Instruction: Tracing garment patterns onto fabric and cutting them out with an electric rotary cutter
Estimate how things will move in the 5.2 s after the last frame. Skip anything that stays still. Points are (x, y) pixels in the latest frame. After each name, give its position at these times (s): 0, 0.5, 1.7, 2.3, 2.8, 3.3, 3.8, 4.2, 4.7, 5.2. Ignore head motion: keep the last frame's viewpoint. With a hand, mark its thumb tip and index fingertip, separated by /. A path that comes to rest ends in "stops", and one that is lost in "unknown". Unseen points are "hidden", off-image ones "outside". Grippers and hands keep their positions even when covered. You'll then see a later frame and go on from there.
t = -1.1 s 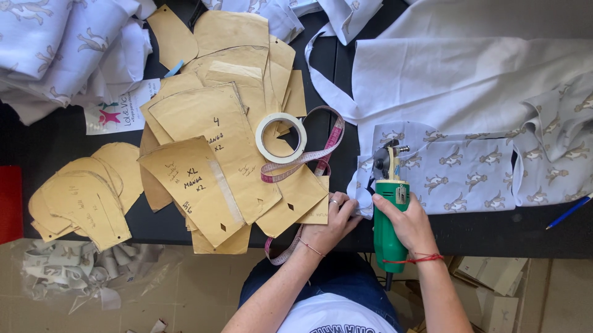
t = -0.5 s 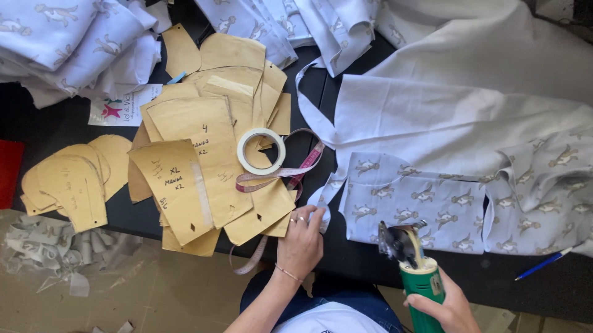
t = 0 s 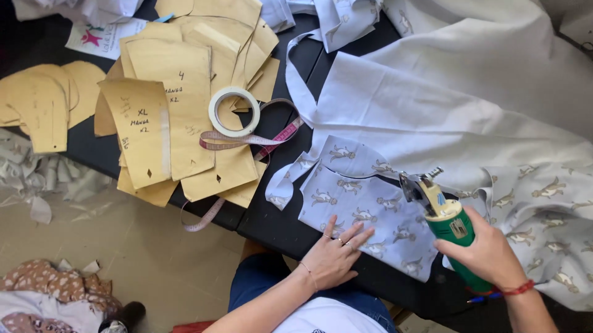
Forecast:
green electric rotary cutter: (454, 233) (391, 189) (439, 205) (427, 163) (433, 190) stops
printed pale blue fabric piece: (371, 218) (371, 218) (377, 227) (335, 194) (343, 213) (407, 152) (240, 161) (201, 148) (250, 172) (256, 169)
printed pale blue fabric piece: hidden hidden hidden outside outside (235, 145) (234, 105) (234, 105) (234, 105) (260, 121)
left hand: (357, 277)/(361, 250) (348, 274)/(344, 260) (317, 208)/(323, 200) (84, 22)/(77, 10) outside (254, 200)/(263, 199) (248, 202)/(233, 200) (239, 194)/(208, 181) (228, 209)/(217, 168) (191, 152)/(179, 147)
right hand: (437, 245)/(446, 213) (395, 211)/(385, 182) (422, 217)/(445, 187) (377, 182)/(403, 167) (351, 215)/(360, 210) (407, 182)/(432, 161) (279, 195)/(279, 196) (205, 166)/(210, 161) (294, 201)/(290, 200) (311, 208)/(323, 190)

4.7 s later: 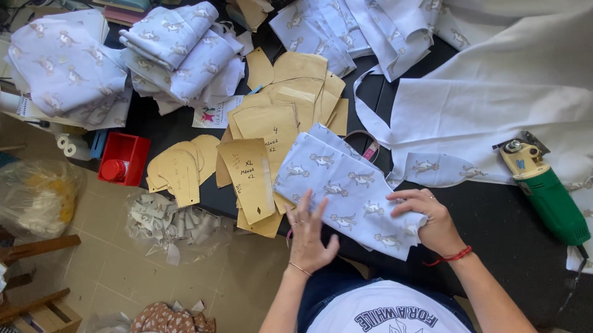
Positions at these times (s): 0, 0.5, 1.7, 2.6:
printed pale blue fabric piece: (347, 196) (346, 195) (312, 161) outside
printed pale blue fabric piece: (335, 144) (345, 152) hidden hidden
left hand: (333, 231)/(323, 196) (292, 188)/(280, 186) (314, 186)/(278, 174) (112, 16)/outside
right hand: (395, 215)/(391, 215) (408, 222)/(414, 203) (356, 177)/(362, 173) (407, 214)/(405, 198)

